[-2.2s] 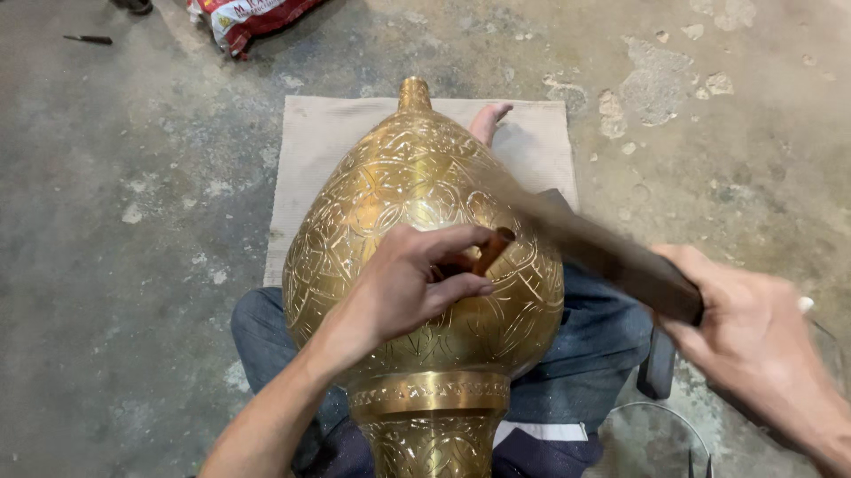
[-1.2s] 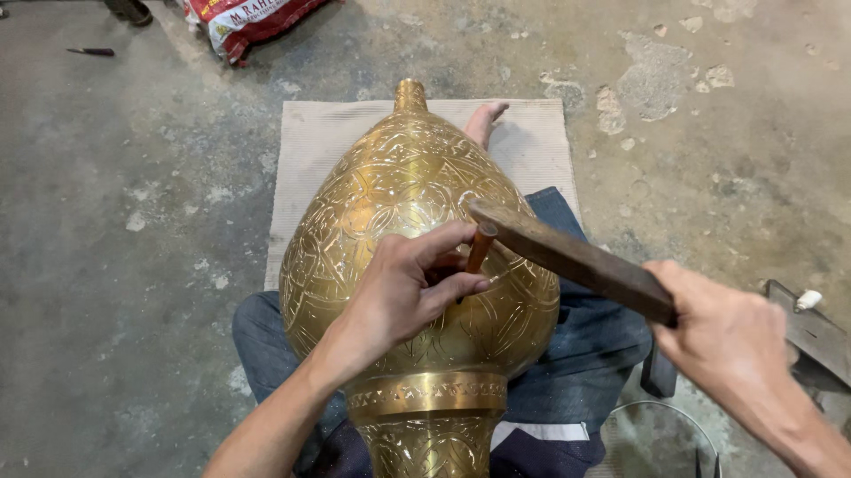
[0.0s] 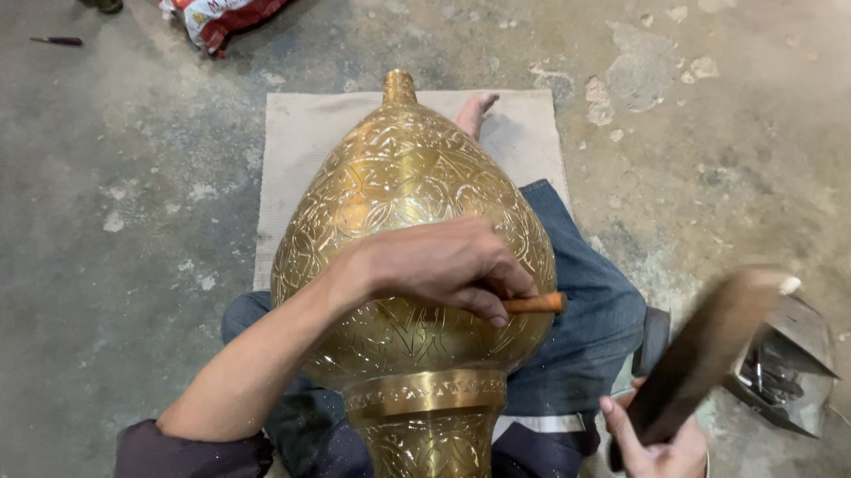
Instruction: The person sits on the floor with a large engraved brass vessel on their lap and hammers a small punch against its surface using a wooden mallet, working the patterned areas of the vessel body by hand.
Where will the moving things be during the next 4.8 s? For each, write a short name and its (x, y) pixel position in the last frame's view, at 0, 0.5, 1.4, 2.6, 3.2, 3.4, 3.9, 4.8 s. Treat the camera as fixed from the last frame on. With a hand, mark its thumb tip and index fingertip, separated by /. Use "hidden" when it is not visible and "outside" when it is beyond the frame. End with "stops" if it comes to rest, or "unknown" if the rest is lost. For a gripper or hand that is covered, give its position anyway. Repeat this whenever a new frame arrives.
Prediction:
dark wooden mallet: (698, 358) (599, 358) (614, 393) (589, 327) (589, 309) (604, 289) (677, 277) (592, 364)
small orange punch: (529, 304) (528, 307) (527, 324) (501, 264) (486, 263) (488, 263) (504, 279) (518, 319)
left hand: (506, 330)/(504, 315) (499, 329)/(505, 315) (496, 344)/(537, 335) (491, 293)/(515, 243) (490, 293)/(505, 244) (484, 296)/(503, 242) (489, 312)/(514, 272) (491, 335)/(528, 317)
right hand: (610, 403)/(639, 388) (560, 396)/(577, 389) (553, 396)/(581, 386) (595, 369)/(611, 337) (616, 363)/(628, 315) (625, 348)/(631, 304) (641, 355)/(652, 295) (583, 409)/(609, 364)

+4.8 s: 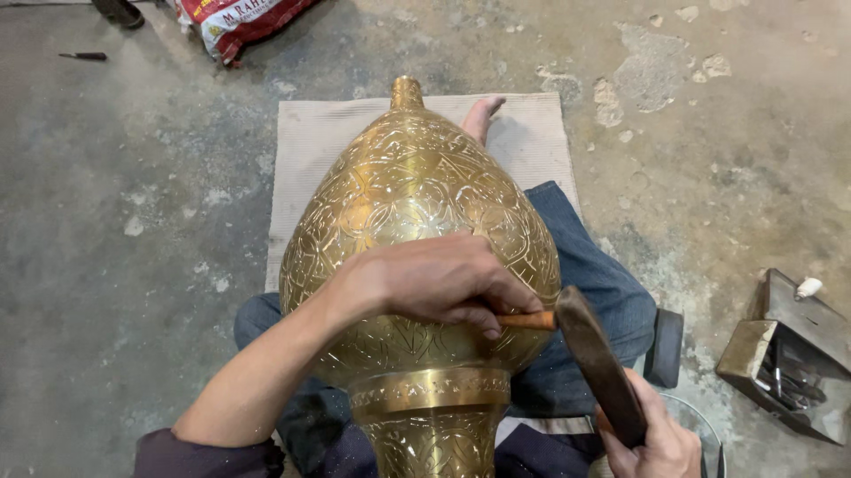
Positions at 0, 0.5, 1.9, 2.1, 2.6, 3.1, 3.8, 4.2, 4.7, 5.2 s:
dark wooden mallet: (602, 368) (697, 359) (589, 256) (589, 257) (608, 278) (684, 259) (638, 325) (617, 371) (699, 357) (621, 303)
small orange punch: (524, 320) (522, 301) (420, 287) (427, 283) (448, 287) (484, 264) (507, 289) (525, 325) (521, 308) (483, 292)
left hand: (497, 335)/(535, 318) (503, 323)/(540, 292) (452, 295)/(438, 275) (458, 294)/(438, 264) (459, 294)/(451, 260) (488, 297)/(495, 235) (497, 318)/(526, 274) (513, 341)/(551, 324) (504, 331)/(534, 314) (492, 310)/(504, 281)
right hand: (594, 414)/(620, 368) (610, 393)/(653, 353) (723, 302)/(656, 226) (714, 281)/(652, 228) (708, 299)/(670, 230) (675, 324)/(687, 257) (641, 381)/(657, 317) (609, 390)/(653, 361) (633, 397)/(660, 368) (696, 355)/(679, 287)

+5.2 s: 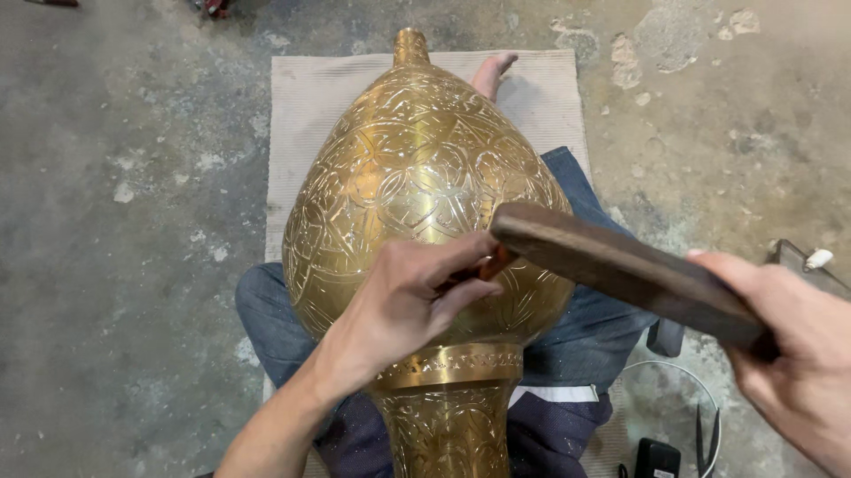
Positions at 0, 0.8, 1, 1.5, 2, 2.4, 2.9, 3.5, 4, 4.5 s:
dark wooden mallet: (632, 275) (632, 303) (631, 315) (614, 274) (618, 226) (584, 213) (544, 201) (606, 201) (626, 193) (605, 225)
small orange punch: (493, 264) (498, 281) (503, 291) (484, 217) (473, 217) (438, 259) (430, 271) (489, 234) (471, 239) (481, 226)
left hand: (502, 283)/(516, 253) (506, 308)/(525, 271) (507, 311)/(532, 293) (490, 239)/(484, 191) (487, 240)/(478, 181) (475, 244)/(456, 225) (469, 252)/(464, 246) (499, 254)/(486, 239) (488, 259)/(477, 242) (491, 250)/(492, 196)
right hand: (706, 328)/(694, 259) (692, 353)/(696, 285) (691, 366)/(691, 296) (660, 344)/(652, 272) (704, 266)/(674, 202) (716, 200)/(659, 146) (677, 164)/(614, 127) (731, 228)/(677, 161) (725, 227)/(682, 176) (704, 266)/(665, 200)

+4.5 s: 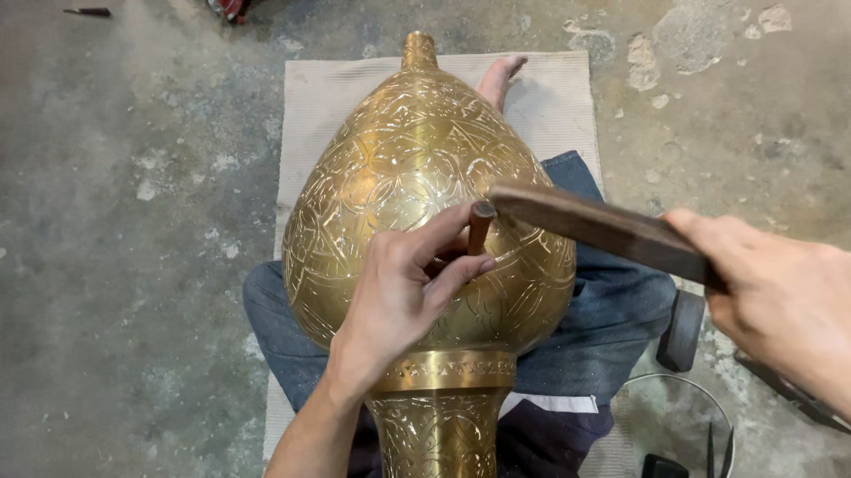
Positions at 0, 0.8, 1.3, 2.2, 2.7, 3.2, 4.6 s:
dark wooden mallet: (612, 232) (564, 215) (610, 292) (618, 364) (646, 344) (630, 260) (581, 222)
small orange punch: (477, 231) (450, 257) (527, 252) (540, 300) (519, 243) (486, 245) (453, 258)
left hand: (487, 256)/(489, 202) (469, 268)/(455, 269) (517, 284)/(552, 232) (519, 319)/(554, 308) (525, 266)/(555, 233) (489, 272)/(491, 226) (473, 271)/(460, 242)
right hand: (715, 278)/(675, 208) (736, 257)/(678, 189) (646, 342)/(649, 285) (600, 389)/(635, 372) (603, 385)/(636, 356) (713, 301)/(698, 240) (721, 264)/(664, 206)

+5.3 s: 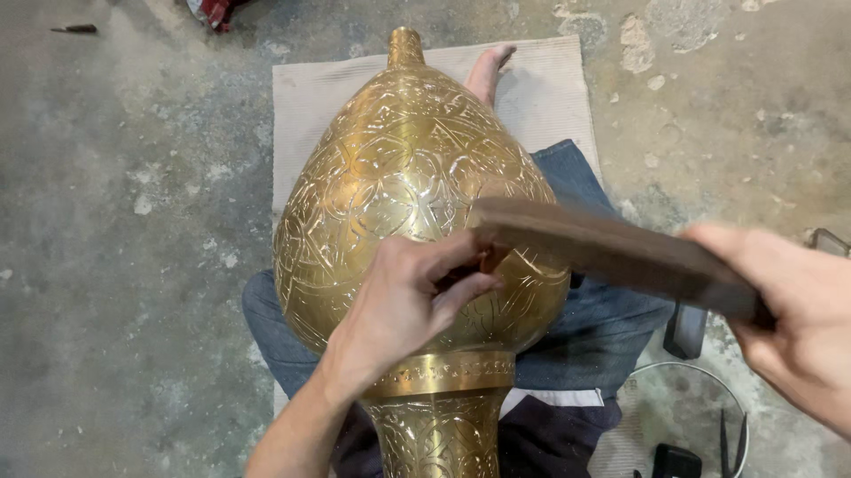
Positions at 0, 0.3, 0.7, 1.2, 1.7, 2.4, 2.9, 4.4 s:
dark wooden mallet: (622, 256) (691, 299) (679, 372) (596, 345) (611, 329) (637, 231) (609, 232) (609, 283)
small orange punch: (491, 259) (522, 263) (539, 308) (542, 286) (534, 268) (457, 251) (432, 278) (452, 287)
left hand: (496, 283)/(502, 239) (515, 293)/(529, 265) (517, 327)/(522, 319) (520, 311)/(532, 303) (527, 290)/(547, 272) (467, 270)/(465, 224) (462, 283)/(445, 261) (483, 301)/(481, 268)
right hand: (725, 298)/(700, 231) (675, 345)/(689, 309) (617, 371)/(654, 356) (596, 373)/(621, 333) (642, 370)/(654, 325) (747, 270)/(710, 194) (751, 274)/(689, 202) (728, 309)/(699, 246)

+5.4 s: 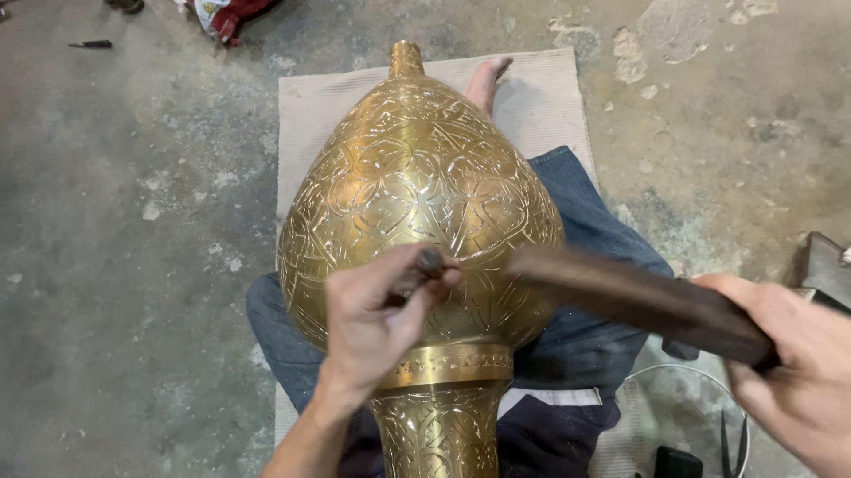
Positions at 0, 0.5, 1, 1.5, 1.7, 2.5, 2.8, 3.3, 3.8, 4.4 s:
dark wooden mallet: (645, 303) (599, 295) (623, 315) (656, 405) (663, 417) (637, 294) (660, 286) (656, 305) (686, 323) (658, 343)
small orange punch: (431, 266) (470, 253) (525, 282) (534, 327) (530, 333) (493, 279) (504, 277) (522, 288) (525, 292) (527, 305)
left hand: (441, 282)/(458, 265) (480, 281)/(484, 235) (523, 295)/(546, 276) (528, 332)/(508, 327) (527, 331)/(519, 338) (486, 295)/(507, 260) (494, 301)/(518, 263) (500, 303)/(532, 275) (507, 309)/(528, 281) (506, 322)/(532, 301)
right hand: (727, 342)/(698, 283) (657, 333)/(641, 295) (651, 347)/(665, 324) (606, 384)/(646, 374) (604, 395)/(632, 379) (674, 341)/(673, 283) (677, 332)/(689, 283) (688, 346)/(685, 302) (686, 343)/(704, 318) (693, 369)/(726, 326)

